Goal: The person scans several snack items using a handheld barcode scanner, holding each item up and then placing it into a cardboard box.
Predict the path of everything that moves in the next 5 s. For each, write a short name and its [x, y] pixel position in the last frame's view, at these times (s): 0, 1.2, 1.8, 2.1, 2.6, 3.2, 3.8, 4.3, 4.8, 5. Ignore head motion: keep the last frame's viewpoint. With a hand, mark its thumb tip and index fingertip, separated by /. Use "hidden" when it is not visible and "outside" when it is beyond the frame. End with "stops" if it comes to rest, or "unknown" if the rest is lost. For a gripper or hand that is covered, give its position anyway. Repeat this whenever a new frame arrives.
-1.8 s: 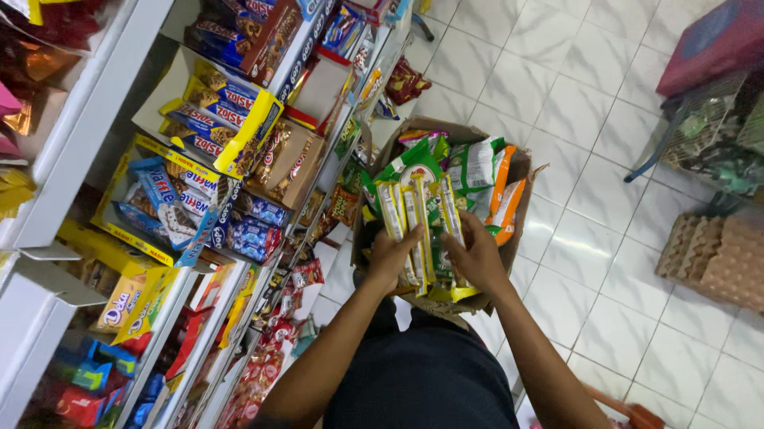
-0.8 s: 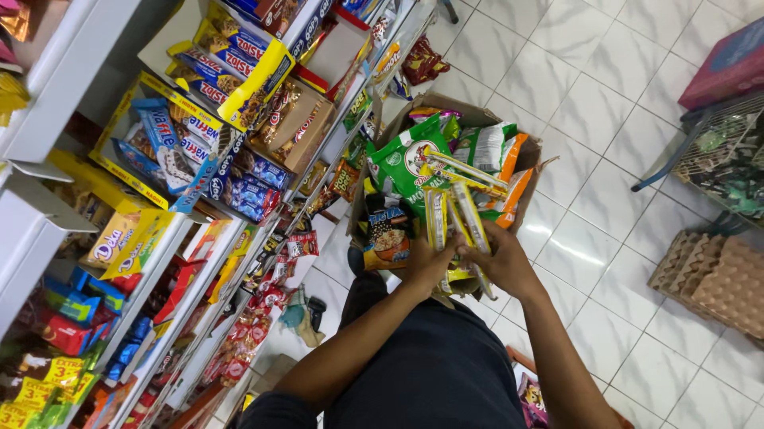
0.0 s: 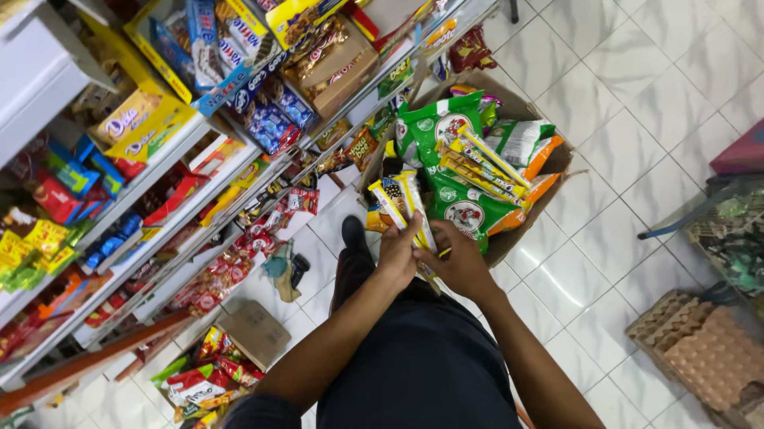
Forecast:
yellow Deka wafer stick: [392, 209] [316, 284] [258, 366] [252, 386] [222, 328] [257, 292] [272, 295] [270, 293] [280, 286] [275, 290]
yellow Deka wafer stick: [414, 209] [331, 281] [258, 354] [251, 369] [225, 318] [258, 287] [273, 291] [271, 288] [282, 281] [277, 285]
green and white checked cloth: [279, 261] [279, 261] [279, 261] [279, 261] [279, 261] [285, 242] [291, 246] [279, 249] stops
tan cloth: [286, 286] [286, 286] [286, 286] [286, 286] [286, 286] [294, 271] [309, 288] [299, 280] [308, 282] [304, 288]
blue spray bottle: [275, 268] [275, 268] [275, 268] [275, 268] [275, 268] [275, 268] [282, 278] [320, 273] [314, 277] [308, 283]
left hand: [414, 215]/[418, 214] [330, 285]/[338, 272] [261, 355]/[267, 343] [265, 378]/[269, 383] [236, 324]/[238, 324] [271, 291]/[260, 289] [290, 294]/[277, 289] [284, 289]/[274, 287] [295, 285]/[287, 281] [288, 289]/[278, 284]
right hand: [417, 254]/[429, 227] [332, 318]/[334, 304] [275, 377]/[278, 365] [289, 338]/[296, 334] [267, 286]/[271, 271] [296, 281]/[278, 266] [284, 293]/[276, 267] [300, 266]/[309, 261] [300, 270]/[305, 266] [290, 279]/[290, 267]

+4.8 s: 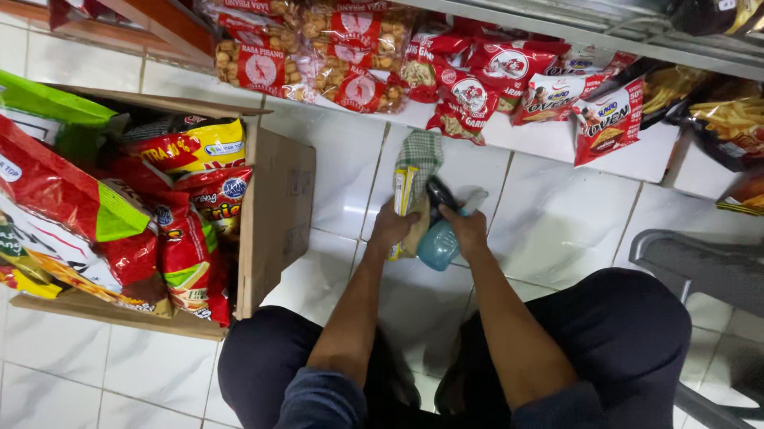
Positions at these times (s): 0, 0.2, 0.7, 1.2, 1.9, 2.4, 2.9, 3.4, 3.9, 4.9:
yellow Deka wafer stick: [399, 197] [397, 195] [405, 267] hidden hidden hidden hidden hidden hidden hidden
yellow Deka wafer stick: [408, 193] [408, 191] [430, 265] hidden hidden hidden hidden hidden hidden hidden
green and white checked cloth: [420, 153] [416, 150] [448, 178] hidden hidden hidden hidden hidden hidden hidden
tan cloth: [413, 229] [409, 234] [439, 387] hidden hidden hidden hidden hidden hidden hidden
blue spray bottle: [443, 238] [442, 242] outside hidden hidden hidden hidden hidden hidden hidden
black handheld barcode scanner: [439, 197] [439, 194] [511, 272] hidden hidden hidden hidden hidden hidden hidden
left hand: [419, 219]/[411, 201] [416, 216]/[407, 193] [466, 332]/[447, 263] unknown
right hand: [443, 210]/[451, 212] [437, 207]/[450, 193] [509, 316]/[544, 268] unknown

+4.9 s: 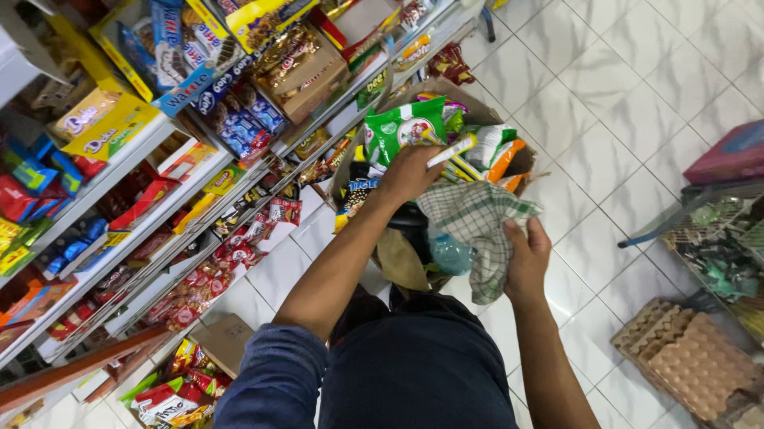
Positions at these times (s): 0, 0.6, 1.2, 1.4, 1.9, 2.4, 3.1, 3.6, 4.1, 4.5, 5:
yellow Deka wafer stick: [444, 156] [390, 167] [330, 179] [343, 185] [339, 209] [319, 239] [303, 279] [273, 264] [232, 273] [225, 315] [246, 338]
yellow Deka wafer stick: [454, 150] [439, 157] [423, 164] stops
green and white checked cloth: [480, 226] [422, 198] [370, 229] [374, 212] [369, 265] [364, 279] [327, 253] [332, 247] [302, 251] [306, 263] [298, 286]
left hand: [448, 162]/[450, 151] [397, 202]/[402, 179] [335, 203]/[337, 192] [352, 206]/[353, 199] [333, 217]/[345, 212] [306, 235]/[321, 227] [313, 260]/[318, 255] [286, 257]/[290, 260] [248, 263]/[249, 256] [247, 296]/[247, 282] [261, 324]/[233, 299]
right hand: [508, 225]/[508, 220] [417, 237]/[410, 222] [359, 246]/[359, 233] [366, 237]/[361, 222] [366, 239]/[375, 202] [359, 255]/[355, 230] [361, 236]/[362, 222] [367, 237]/[369, 219] [349, 226]/[355, 216] [326, 186]/[315, 183] [307, 256]/[311, 252]

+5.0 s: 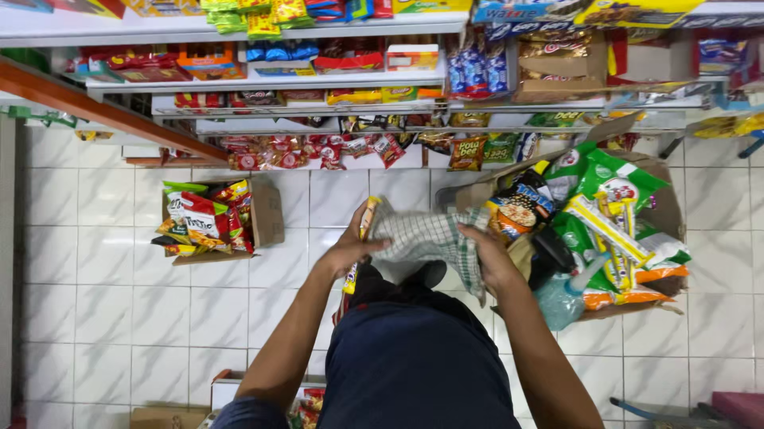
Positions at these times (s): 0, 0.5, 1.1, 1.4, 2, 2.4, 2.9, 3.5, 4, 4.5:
yellow Deka wafer stick: [359, 242] [331, 216] [345, 218] [321, 200] [353, 234] [348, 233] [368, 209] [434, 271] [472, 242] [517, 195]
green and white checked cloth: [430, 238] [410, 219] [401, 242] [383, 250] [391, 237] [397, 249] [375, 234] [431, 299] [492, 279] [515, 206]
left hand: [385, 243]/[368, 205] [356, 232]/[354, 201] [348, 227]/[346, 217] [340, 210]/[336, 217] [374, 232]/[374, 234] [356, 209]/[372, 217] [371, 193]/[377, 188] [448, 253]/[454, 257] [479, 244]/[486, 240] [524, 219]/[522, 195]
right hand: [462, 224]/[455, 223] [460, 220]/[459, 225] [426, 255]/[441, 244] [424, 243]/[437, 241] [374, 240]/[383, 229] [397, 246]/[406, 228] [369, 261]/[367, 216] [437, 305]/[457, 287] [515, 287]/[528, 270] [554, 229]/[545, 211]

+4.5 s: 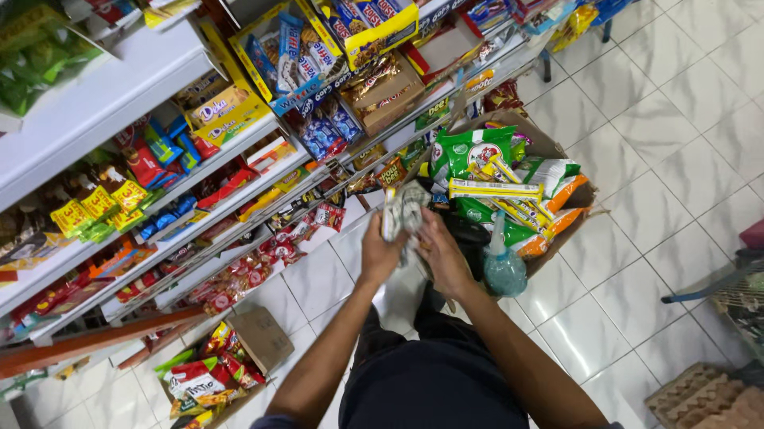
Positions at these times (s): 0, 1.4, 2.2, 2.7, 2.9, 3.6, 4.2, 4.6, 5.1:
yellow Deka wafer stick: [390, 214] [462, 225] [394, 233] [372, 260] [346, 260] [312, 277] [292, 292] [282, 281] [281, 283]
black handheld barcode scanner: [468, 235] [468, 235] [436, 236] [442, 260] [424, 270] [375, 281] [370, 275] [315, 318] [308, 318]
left hand: [409, 230]/[395, 212] [469, 244]/[462, 211] [424, 244]/[406, 220] [378, 253]/[377, 235] [332, 254]/[351, 239] [310, 281]/[309, 271] [280, 294]/[292, 282] [269, 289]/[277, 275] [269, 291]/[277, 276]
right hand: [434, 224]/[423, 211] [485, 271]/[486, 263] [494, 262]/[503, 250] [427, 284]/[427, 279] [403, 291]/[406, 278] [352, 307]/[357, 290] [346, 286]/[356, 274] [301, 344]/[309, 338] [293, 343]/[305, 336]

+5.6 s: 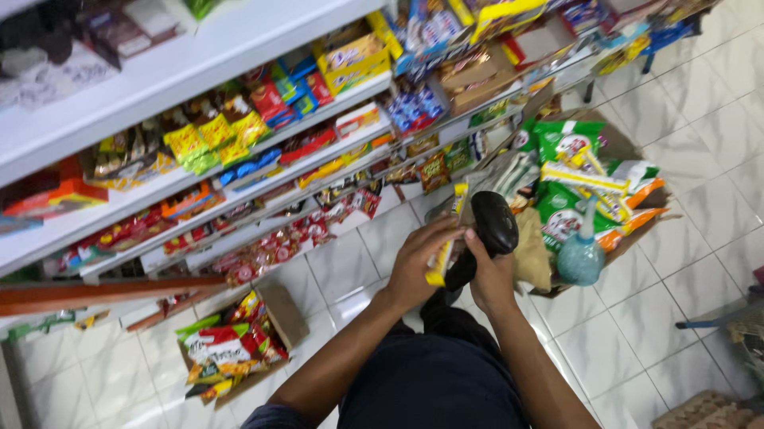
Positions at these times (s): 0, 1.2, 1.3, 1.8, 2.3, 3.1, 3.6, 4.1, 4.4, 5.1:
yellow Deka wafer stick: [448, 236] [577, 108] [599, 83] outside outside hidden hidden hidden hidden hidden
yellow Deka wafer stick: [584, 180] [584, 180] [584, 180] [584, 180] hidden hidden hidden [619, 183] [607, 189] [611, 173]
black handheld barcode scanner: [489, 229] [636, 175] [658, 154] outside outside outside [698, 13] [680, 226] [647, 237] [651, 220]
left hand: [448, 256]/[456, 226] [581, 107]/[576, 102] [608, 101]/[601, 86] outside outside outside outside [592, 196]/[599, 181] [576, 194]/[590, 180] [588, 180]/[589, 169]
right hand: [469, 235]/[470, 225] [596, 182]/[602, 171] [615, 160]/[621, 150] [706, 14]/[736, 7] outside outside [658, 16]/[659, 5] [658, 218]/[659, 215] [628, 230]/[625, 228] [624, 215]/[627, 213]

